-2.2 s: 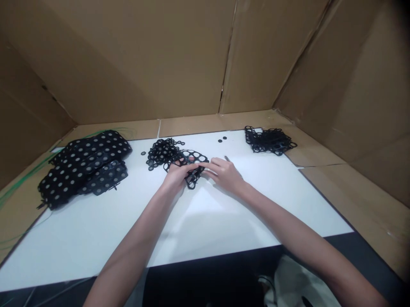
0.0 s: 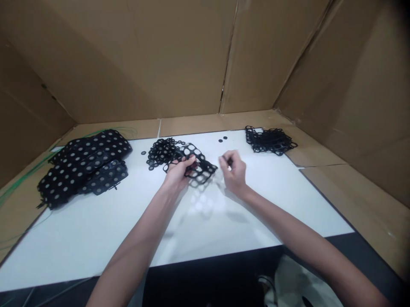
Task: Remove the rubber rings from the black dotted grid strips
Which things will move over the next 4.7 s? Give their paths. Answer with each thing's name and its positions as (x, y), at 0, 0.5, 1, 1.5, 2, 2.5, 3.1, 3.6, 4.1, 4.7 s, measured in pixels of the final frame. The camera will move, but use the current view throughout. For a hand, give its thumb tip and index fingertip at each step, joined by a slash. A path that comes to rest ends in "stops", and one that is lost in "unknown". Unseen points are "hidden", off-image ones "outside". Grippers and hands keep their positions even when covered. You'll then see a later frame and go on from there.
black rubber grid strip: (194, 166) (191, 169) (192, 168) (191, 170) (192, 167) (188, 167) (191, 174) (190, 172) (193, 177) (190, 174)
handful of black rubber rings: (229, 163) (220, 167) hidden hidden hidden (220, 170) (225, 167) hidden hidden hidden
left hand: (196, 159)/(191, 158) (197, 164)/(195, 161) (203, 163)/(199, 164) (203, 166)/(198, 169) (195, 161)/(190, 161) (196, 164)/(189, 159) (198, 169)/(195, 165) (199, 173)/(196, 168) (204, 179)/(200, 176) (200, 180)/(197, 174)
right hand: (222, 158)/(226, 164) (219, 166)/(219, 157) (210, 161)/(207, 169) (208, 171)/(205, 170) (212, 166)/(212, 168) (218, 167)/(221, 165) (216, 155)/(223, 163) (216, 163)/(218, 165) (155, 142)/(152, 142) (177, 130)/(175, 136)

